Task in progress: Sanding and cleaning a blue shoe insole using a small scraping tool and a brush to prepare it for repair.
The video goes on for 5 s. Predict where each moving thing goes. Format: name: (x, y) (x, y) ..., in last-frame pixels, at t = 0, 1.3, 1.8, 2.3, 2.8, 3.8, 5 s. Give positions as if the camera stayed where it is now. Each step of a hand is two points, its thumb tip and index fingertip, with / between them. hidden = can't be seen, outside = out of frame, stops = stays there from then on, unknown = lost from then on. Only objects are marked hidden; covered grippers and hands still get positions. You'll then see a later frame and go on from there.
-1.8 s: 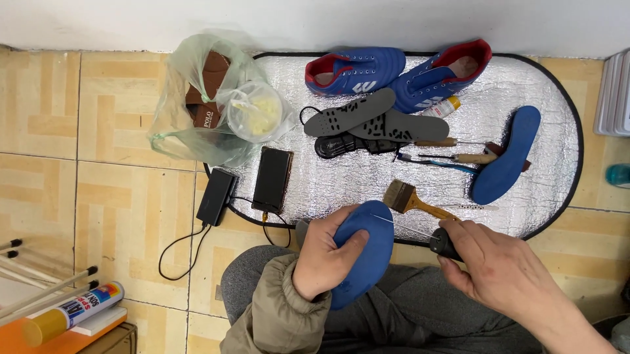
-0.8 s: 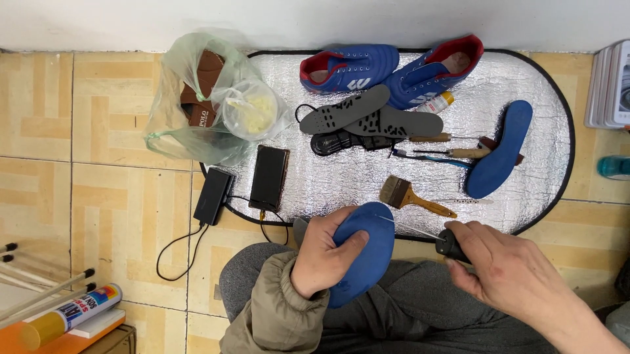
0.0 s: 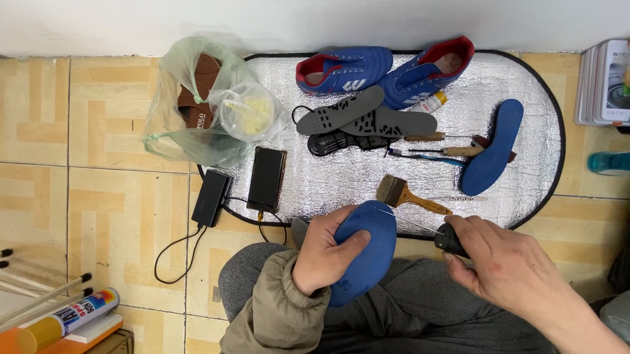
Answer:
blue shoe insole: (367, 253) (370, 255) (374, 238) (375, 271) (394, 318) (375, 304) (403, 349)
black-handled scraping tool with thin metal shaft: (444, 237) (444, 240) (440, 254) (417, 303) (415, 345) outside outside
left hand: (365, 237)/(373, 211) (366, 238)/(376, 214) (365, 223)/(387, 217) (377, 248)/(380, 248) (398, 325)/(396, 317) (375, 286)/(378, 286) (382, 352)/outside
right hand: (453, 253)/(456, 213) (451, 255)/(453, 218) (441, 276)/(437, 239) (404, 332)/(412, 291) outside/(401, 343) outside outside

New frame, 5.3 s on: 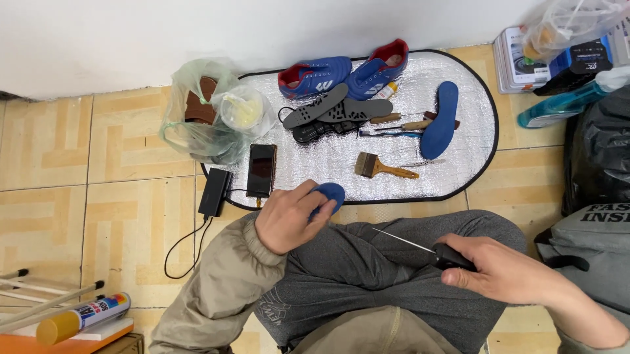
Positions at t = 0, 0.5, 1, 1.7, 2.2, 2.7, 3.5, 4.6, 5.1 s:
blue shoe insole: (330, 198) (368, 196) (373, 187) (378, 230) (359, 222) (355, 217) stops
black-handled scraping tool with thin metal shaft: (442, 256) (426, 203) (422, 200) (438, 234) (417, 234) (380, 249) (372, 250) (375, 245) (374, 245)
left hand: (331, 204)/(322, 203) (377, 217)/(357, 170) (383, 207)/(320, 164) (349, 225)/(351, 158) (304, 209)/(347, 164) (314, 205)/(343, 167) stops
right hand: (438, 276)/(440, 266) (404, 224)/(409, 198) (399, 216)/(408, 199) (414, 256)/(419, 233) (416, 251)/(416, 224) (380, 268)/(388, 234) (374, 267)/(377, 234) (376, 261)/(381, 231) (375, 261)/(380, 231)

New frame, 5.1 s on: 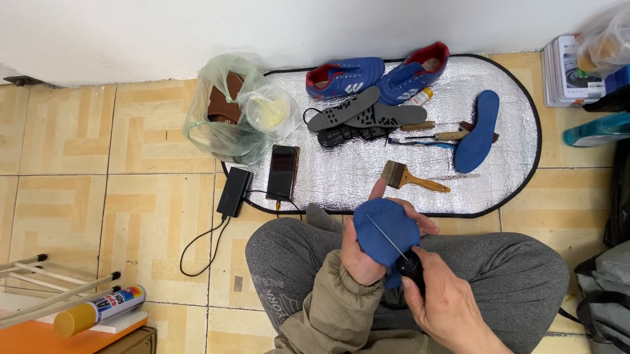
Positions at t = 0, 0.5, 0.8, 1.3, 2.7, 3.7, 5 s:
left hand: (350, 219)/(380, 177) (353, 222)/(385, 179) (353, 220)/(383, 177) (353, 219)/(383, 179) (350, 225)/(392, 193) (357, 233)/(402, 200) (358, 232)/(405, 205)

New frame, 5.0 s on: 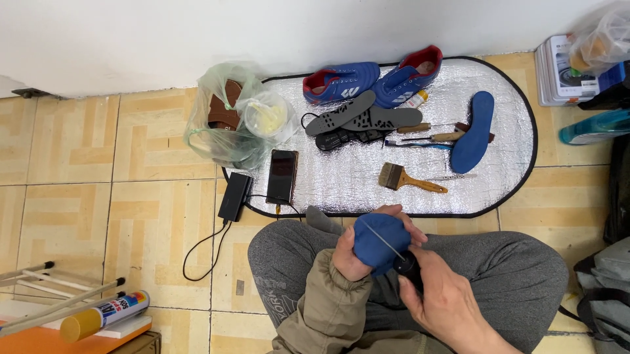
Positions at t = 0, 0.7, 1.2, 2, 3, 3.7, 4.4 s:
blue shoe insole: (381, 240) (378, 237) (381, 234) (376, 261) (370, 276) (374, 260) (374, 251)
black-handled scraping tool with thin metal shaft: (405, 263) (403, 262) (411, 256) (474, 243) (483, 257) (487, 255) (482, 248)
left hand: (354, 232)/(398, 206) (346, 231)/(391, 199) (350, 231)/(384, 192) (364, 210)/(409, 220) (370, 222)/(414, 246) (373, 212)/(416, 233) (371, 205)/(413, 223)
right hand: (406, 280)/(413, 247) (402, 278)/(414, 248) (407, 269)/(420, 243) (481, 260)/(476, 222) (500, 275)/(482, 236) (505, 268)/(484, 232) (501, 264)/(480, 226)

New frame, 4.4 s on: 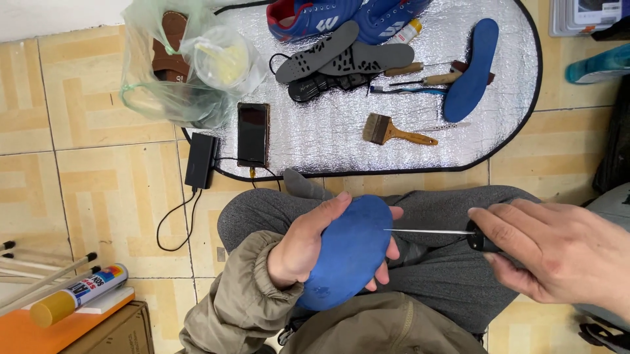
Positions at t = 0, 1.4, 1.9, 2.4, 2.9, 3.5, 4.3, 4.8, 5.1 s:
blue shoe insole: (349, 252) (345, 246) (347, 256) (349, 256) (356, 257) (360, 261) (367, 251) (370, 243) (370, 238)
black-handled scraping tool with thin metal shaft: (476, 234) (464, 228) (464, 225) (454, 228) (452, 226) (446, 224) (435, 241) (420, 252) (409, 252)
left hand: (345, 195)/(397, 212) (332, 185)/(387, 189) (338, 192)/(396, 202) (339, 192)/(399, 202) (346, 193)/(408, 210) (356, 204)/(414, 216) (348, 203)/(408, 197) (339, 219)/(394, 185) (334, 226)/(386, 182)
right hand: (496, 252)/(476, 209) (477, 245)/(466, 206) (478, 244)/(467, 205) (465, 246)/(456, 209) (464, 244)/(454, 207) (457, 244)/(451, 202) (443, 256)/(436, 219) (426, 270)/(424, 232) (411, 268)/(415, 234)

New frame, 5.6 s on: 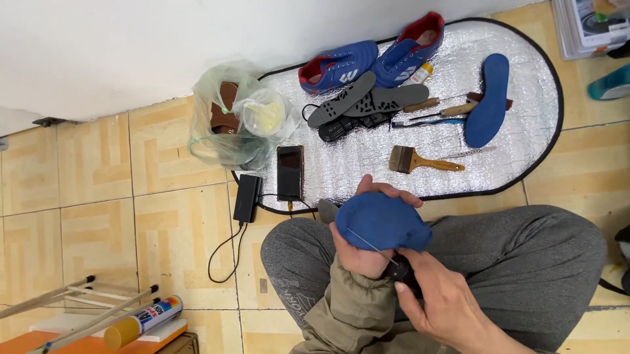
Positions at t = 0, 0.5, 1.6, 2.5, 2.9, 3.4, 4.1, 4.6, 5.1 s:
blue shoe insole: (381, 222) (382, 220) (381, 222) (378, 225) (380, 225) (379, 227) (366, 235) (369, 243) (371, 245)
black-handled scraping tool with thin metal shaft: (400, 268) (405, 254) (408, 245) (398, 255) (409, 245) (409, 247) (449, 236) (429, 247) (429, 247)
left hand: (336, 224)/(367, 178) (343, 221)/(374, 177) (343, 225)/(376, 182) (343, 224)/(381, 187) (341, 225)/(380, 185) (341, 228)/(378, 187) (322, 220)/(363, 176) (328, 227)/(368, 184) (329, 229)/(374, 188)
right hand: (402, 285)/(402, 250) (405, 271)/(408, 236) (410, 261)/(413, 229) (401, 270)/(404, 238) (410, 260)/(415, 231) (408, 262)/(415, 233) (454, 257)/(447, 217) (435, 269)/(431, 229) (433, 267)/(430, 229)

